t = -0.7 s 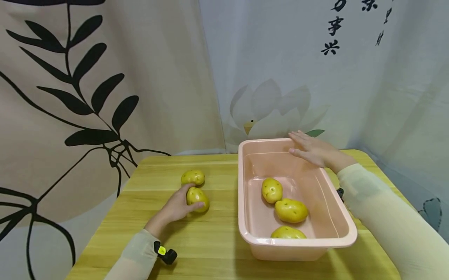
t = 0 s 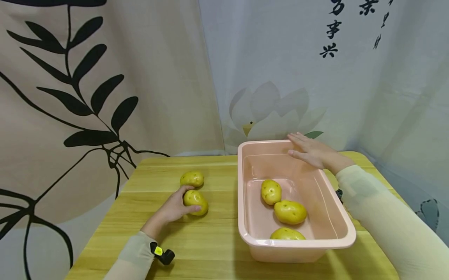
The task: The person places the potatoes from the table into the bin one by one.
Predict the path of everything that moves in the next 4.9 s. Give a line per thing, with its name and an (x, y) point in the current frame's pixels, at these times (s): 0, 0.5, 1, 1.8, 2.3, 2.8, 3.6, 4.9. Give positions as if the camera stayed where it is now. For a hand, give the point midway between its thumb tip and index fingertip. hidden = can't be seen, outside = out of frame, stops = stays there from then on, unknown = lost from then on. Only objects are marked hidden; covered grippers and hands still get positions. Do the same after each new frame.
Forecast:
yellow potato: (196, 202) (199, 204) (203, 205) (206, 196) (210, 188) (214, 180) (221, 173) (266, 176)
left hand: (194, 196) (197, 199) (201, 200) (205, 192) (209, 185) (213, 177) (221, 170) (267, 173)

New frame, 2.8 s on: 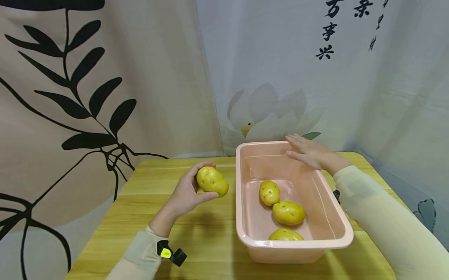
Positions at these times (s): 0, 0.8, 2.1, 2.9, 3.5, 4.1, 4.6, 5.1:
yellow potato: (213, 181) (219, 175) (264, 177) (279, 188) (284, 197) (280, 204) (265, 224) (265, 224)
left hand: (211, 178) (219, 171) (265, 174) (281, 186) (286, 198) (282, 205) stops

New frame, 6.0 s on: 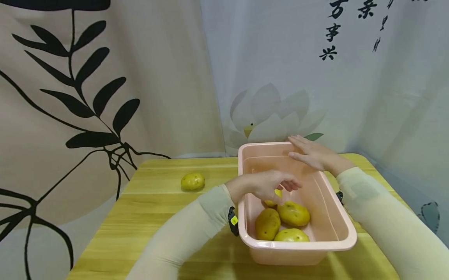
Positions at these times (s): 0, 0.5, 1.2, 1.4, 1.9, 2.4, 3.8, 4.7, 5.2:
left hand: (287, 195) (277, 180) (246, 166) (237, 163) (215, 159) (197, 165) (196, 180) (200, 179) (201, 180)

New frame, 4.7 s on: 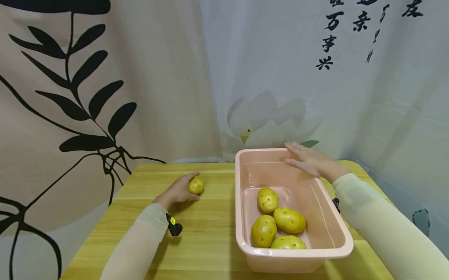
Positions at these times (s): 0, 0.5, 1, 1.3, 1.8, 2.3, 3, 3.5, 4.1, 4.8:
yellow potato: (196, 186) (197, 186) (199, 185) (201, 183) (203, 179) (206, 176) (216, 171) (221, 164) (246, 165) (262, 178)
left hand: (196, 185) (197, 185) (199, 184) (202, 182) (205, 176) (207, 168) (216, 161) (222, 154) (248, 155) (267, 173)

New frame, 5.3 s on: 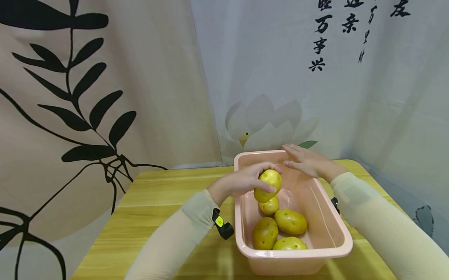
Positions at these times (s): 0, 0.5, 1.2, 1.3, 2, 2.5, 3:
yellow potato: (268, 185) (274, 192) (275, 198) (275, 198) (274, 211) stops
left hand: (274, 181) (279, 192) (279, 199) (279, 199) (281, 191) (281, 187) (280, 184)

